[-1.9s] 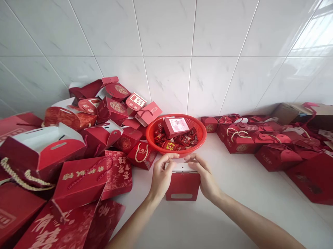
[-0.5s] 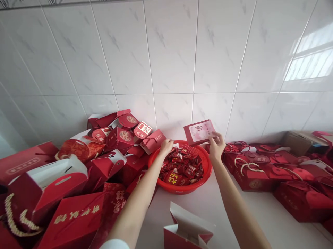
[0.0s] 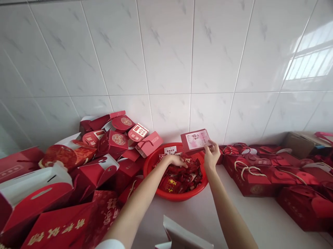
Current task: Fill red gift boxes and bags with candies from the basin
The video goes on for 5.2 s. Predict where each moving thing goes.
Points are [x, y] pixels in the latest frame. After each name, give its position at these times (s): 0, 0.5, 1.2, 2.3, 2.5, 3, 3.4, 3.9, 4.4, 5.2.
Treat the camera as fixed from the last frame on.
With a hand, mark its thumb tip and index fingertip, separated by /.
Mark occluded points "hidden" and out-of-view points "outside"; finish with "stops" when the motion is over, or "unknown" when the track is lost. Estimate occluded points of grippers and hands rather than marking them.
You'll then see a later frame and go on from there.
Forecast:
flat red box with pink label: [193, 139] [187, 143] [175, 154] stops
left hand: [188, 171]/[183, 167] [177, 159]/[174, 159] [173, 166]/[175, 166] [172, 168]/[171, 165] [171, 172]/[171, 167] [175, 164]/[178, 159] [176, 160]/[178, 153] [185, 168]/[186, 159] [165, 177]/[166, 175] [166, 179]/[168, 176]

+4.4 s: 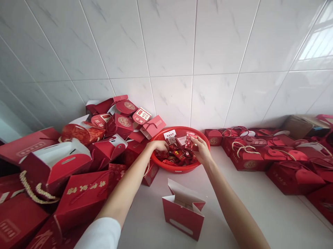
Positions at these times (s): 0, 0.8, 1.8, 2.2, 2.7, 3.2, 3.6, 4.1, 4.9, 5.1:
red gift bag with window: [184, 212] [184, 212] [184, 212] [184, 212] [184, 212] [184, 212] [183, 198] [183, 190] stops
handful of red wrapped candies: [190, 142] [190, 141] [188, 140] [183, 138] [188, 135] [194, 141] [183, 175] [183, 165] [181, 169] [181, 168]
left hand: [168, 155]/[169, 152] [168, 156]/[170, 154] [173, 144]/[176, 137] [181, 138]/[180, 132] [179, 132]/[176, 123] [181, 169]/[182, 170] [182, 187]/[185, 181] [183, 179]/[185, 171] [182, 177]/[185, 162] [182, 177]/[185, 165]
right hand: [190, 136]/[189, 137] [188, 138]/[188, 138] [187, 138]/[187, 138] [186, 139]/[185, 137] [193, 134]/[192, 132] [196, 141]/[199, 136] [189, 177]/[185, 173] [186, 169]/[178, 169] [184, 157]/[179, 154] [184, 161]/[179, 158]

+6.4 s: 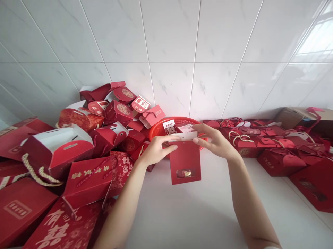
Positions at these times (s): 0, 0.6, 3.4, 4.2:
red gift bag with window: [185, 162] [187, 163] [320, 186] [320, 186]
small red gift box with white label and cord: [140, 105] [140, 105] hidden [195, 185]
right hand: [193, 139]/[189, 129] [191, 134]/[187, 137] [209, 177]/[204, 179] [211, 175]/[207, 168]

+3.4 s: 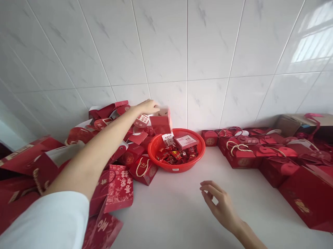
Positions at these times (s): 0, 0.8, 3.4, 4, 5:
small red gift box with white label and cord: hidden [188, 199] [184, 193] [179, 194] [179, 194]
right hand: [204, 191]/[200, 193] [204, 189]/[202, 181] [202, 184]/[196, 173] [210, 182]/[204, 175] [204, 185]/[202, 177]

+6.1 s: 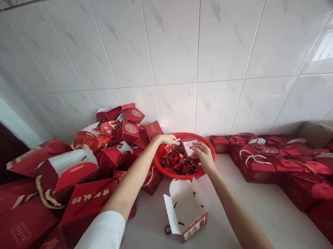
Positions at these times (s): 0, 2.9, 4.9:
left hand: [180, 147]/[177, 145] [191, 165]/[187, 163] [190, 165]/[185, 162]

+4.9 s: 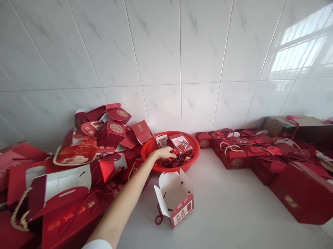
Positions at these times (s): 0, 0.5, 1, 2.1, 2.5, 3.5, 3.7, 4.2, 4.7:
red wrapped candies: hidden [175, 149] [176, 143] [197, 132] [197, 132] [192, 133] [192, 133] [189, 135] [187, 140]
left hand: [178, 159]/[173, 157] [178, 156]/[175, 154] [177, 150]/[179, 147] [168, 146]/[173, 142] [169, 159]/[170, 155] [175, 151]/[177, 149] [177, 153]/[181, 148] [178, 157]/[184, 151] [178, 149]/[173, 148]

